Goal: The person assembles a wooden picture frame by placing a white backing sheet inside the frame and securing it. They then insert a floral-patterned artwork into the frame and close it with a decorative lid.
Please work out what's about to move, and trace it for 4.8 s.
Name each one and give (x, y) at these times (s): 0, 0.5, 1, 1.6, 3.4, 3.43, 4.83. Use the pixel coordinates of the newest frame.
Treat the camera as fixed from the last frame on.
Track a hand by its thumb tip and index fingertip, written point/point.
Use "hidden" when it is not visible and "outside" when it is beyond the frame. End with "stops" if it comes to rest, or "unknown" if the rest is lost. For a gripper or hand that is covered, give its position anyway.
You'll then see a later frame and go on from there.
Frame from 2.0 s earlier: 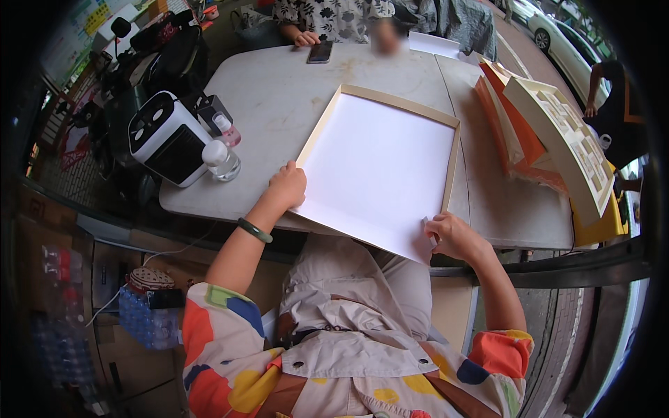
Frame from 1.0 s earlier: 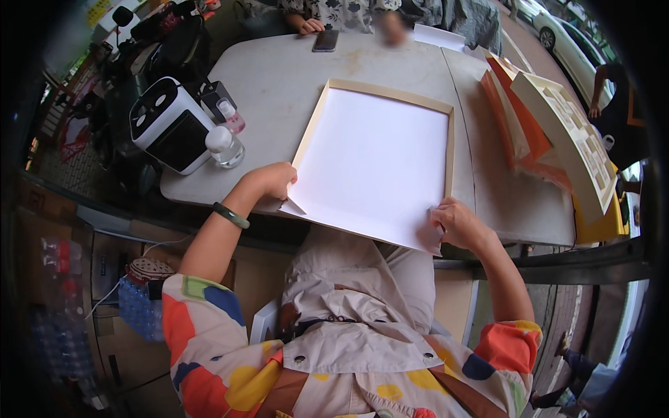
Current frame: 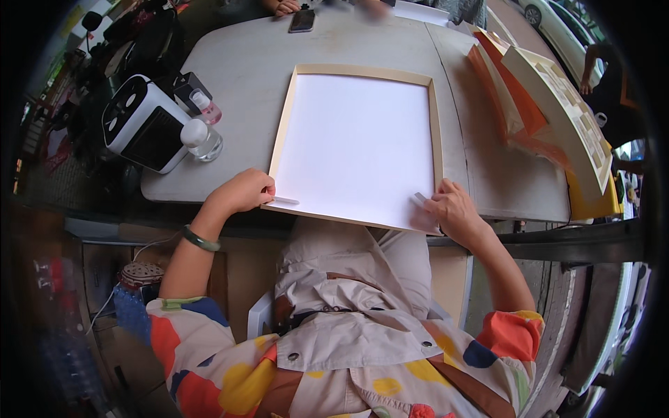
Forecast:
left hand: (269, 199)/(266, 197) (268, 197)/(266, 195) (265, 197)/(264, 197) (264, 198)/(265, 197) (277, 211)/(272, 202) (278, 211)/(273, 202) (274, 210)/(278, 186)
right hand: (436, 213)/(431, 208) (438, 213)/(434, 206) (444, 221)/(435, 211) (441, 216)/(435, 207) (447, 212)/(442, 191) (446, 212)/(442, 191) (436, 200)/(437, 204)

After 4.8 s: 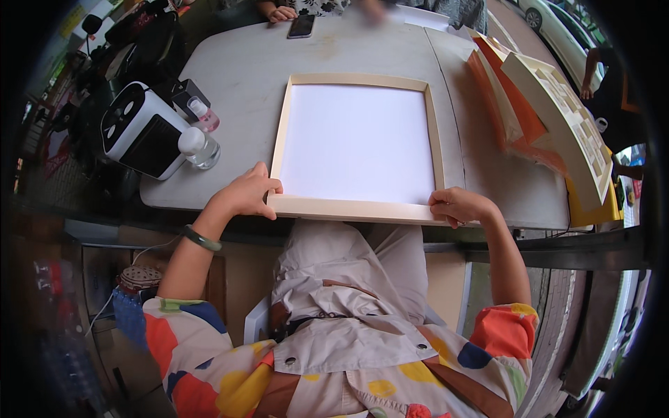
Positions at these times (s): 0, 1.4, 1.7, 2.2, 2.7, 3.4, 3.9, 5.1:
left hand: (270, 218)/(275, 195) (270, 208)/(275, 205) (268, 210)/(273, 207) (266, 208)/(274, 207) (269, 208)/(276, 207) (279, 210)/(285, 208) (278, 213)/(286, 209) (308, 221)/(301, 212)
right hand: (433, 210)/(433, 213) (433, 210)/(432, 213) (428, 209)/(430, 212) (430, 223)/(431, 212) (438, 220)/(432, 214) (439, 214)/(434, 212) (436, 216)/(432, 211) (394, 222)/(409, 215)

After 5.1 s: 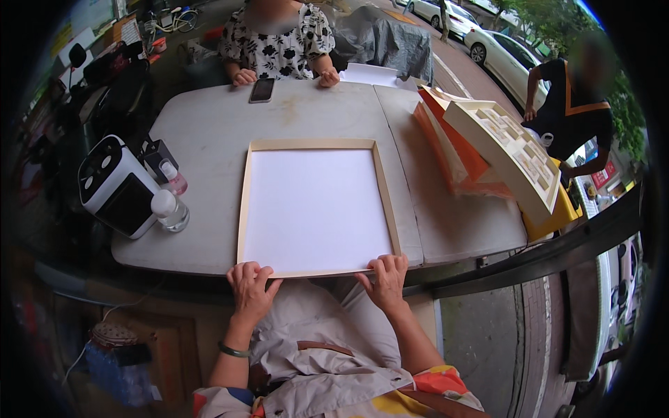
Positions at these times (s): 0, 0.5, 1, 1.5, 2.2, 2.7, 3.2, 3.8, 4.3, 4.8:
shallow tan cardboard tray with white interior: (315, 207) (315, 206) (314, 206) (315, 205) (327, 186) stops
left hand: (277, 281)/(270, 273) (279, 276)/(271, 273) (286, 270)/(266, 270) (286, 270)/(266, 273) (304, 246)/(282, 245) (303, 246)/(282, 246) (295, 246)/(275, 245) stops
right hand: (357, 275)/(370, 267) (357, 270)/(372, 265) (352, 265)/(370, 263) (352, 265)/(370, 263) (371, 244)/(390, 241) (372, 245)/(388, 241) (373, 376)/(362, 387) (370, 242)/(386, 237) (364, 240)/(383, 239) (363, 242)/(384, 243)

